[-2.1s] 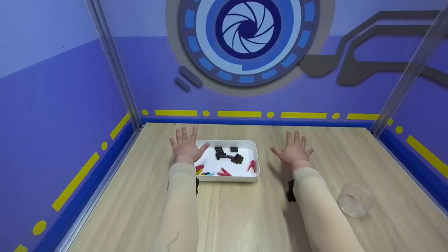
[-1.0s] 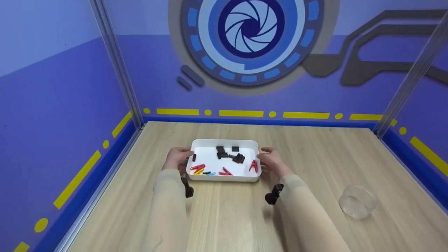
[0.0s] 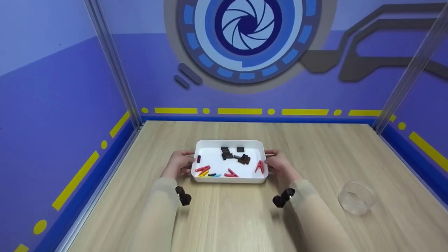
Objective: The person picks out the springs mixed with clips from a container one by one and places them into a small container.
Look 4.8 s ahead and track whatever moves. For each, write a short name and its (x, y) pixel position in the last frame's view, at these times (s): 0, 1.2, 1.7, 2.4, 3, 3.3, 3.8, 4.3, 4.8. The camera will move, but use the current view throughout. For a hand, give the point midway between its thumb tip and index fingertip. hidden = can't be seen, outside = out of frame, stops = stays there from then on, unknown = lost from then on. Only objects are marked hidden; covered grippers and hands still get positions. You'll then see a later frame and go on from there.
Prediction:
white plastic tray: (230, 162) (257, 183) (262, 190) stops
small dark spring: (212, 174) (212, 174) (212, 174) (212, 174) (212, 174) (212, 174) (240, 207) (240, 204) (242, 201)
left hand: (197, 158) (220, 180) (222, 187) stops
right hand: (266, 160) (296, 182) (302, 189) (302, 189) (286, 178) (252, 193) (241, 209) (243, 207) (244, 204)

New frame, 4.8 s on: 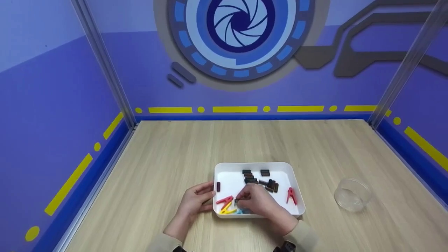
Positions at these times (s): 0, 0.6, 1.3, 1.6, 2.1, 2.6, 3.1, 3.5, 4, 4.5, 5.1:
small dark spring: (237, 201) (249, 191) (286, 174) (313, 170) (347, 177) (348, 185) (348, 190) (340, 197) stops
right hand: (240, 203) (252, 194) (289, 176) (314, 172) (347, 180) (350, 187) (349, 187) (349, 188) (349, 187) (347, 183) (309, 177)

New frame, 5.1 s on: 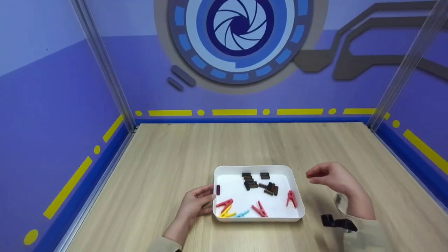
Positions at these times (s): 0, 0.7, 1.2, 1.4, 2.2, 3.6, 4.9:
small dark spring: (269, 192) (269, 192) (266, 191) (265, 193) (265, 194) (293, 177) (350, 188)
right hand: (309, 180) (272, 192) (271, 194) (270, 196) (269, 198) (295, 180) (351, 191)

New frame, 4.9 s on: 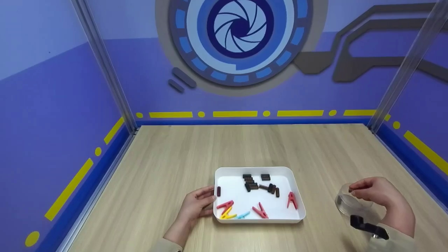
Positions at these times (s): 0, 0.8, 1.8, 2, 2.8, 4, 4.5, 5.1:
small dark spring: (351, 190) (351, 197) (343, 206) stops
right hand: (352, 192) (351, 194) (348, 189) (343, 185) (299, 176) (279, 194) (284, 197) (281, 190)

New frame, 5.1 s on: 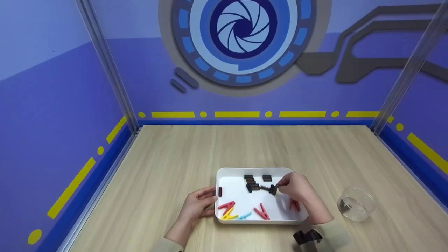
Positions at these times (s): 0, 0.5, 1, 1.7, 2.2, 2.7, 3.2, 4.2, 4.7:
small dark spring: (279, 185) (279, 184) (295, 180) (333, 179) (355, 190) (353, 195) (351, 215) stops
right hand: (283, 191) (282, 189) (297, 184) (334, 182) (356, 192) (355, 196) (356, 195) (347, 187) (328, 183)

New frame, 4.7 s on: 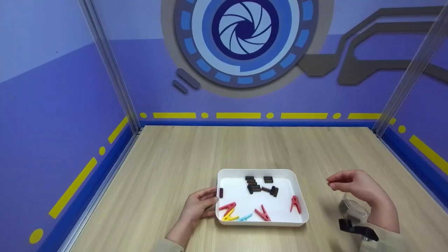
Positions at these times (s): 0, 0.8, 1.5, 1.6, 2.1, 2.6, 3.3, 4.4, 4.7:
small dark spring: (276, 192) (276, 192) (276, 194) (276, 194) (275, 197) (275, 194) (282, 189) (333, 180) (348, 185)
right hand: (330, 185) (287, 187) (281, 194) (282, 195) (280, 202) (279, 199) (286, 193) (334, 184) (349, 189)

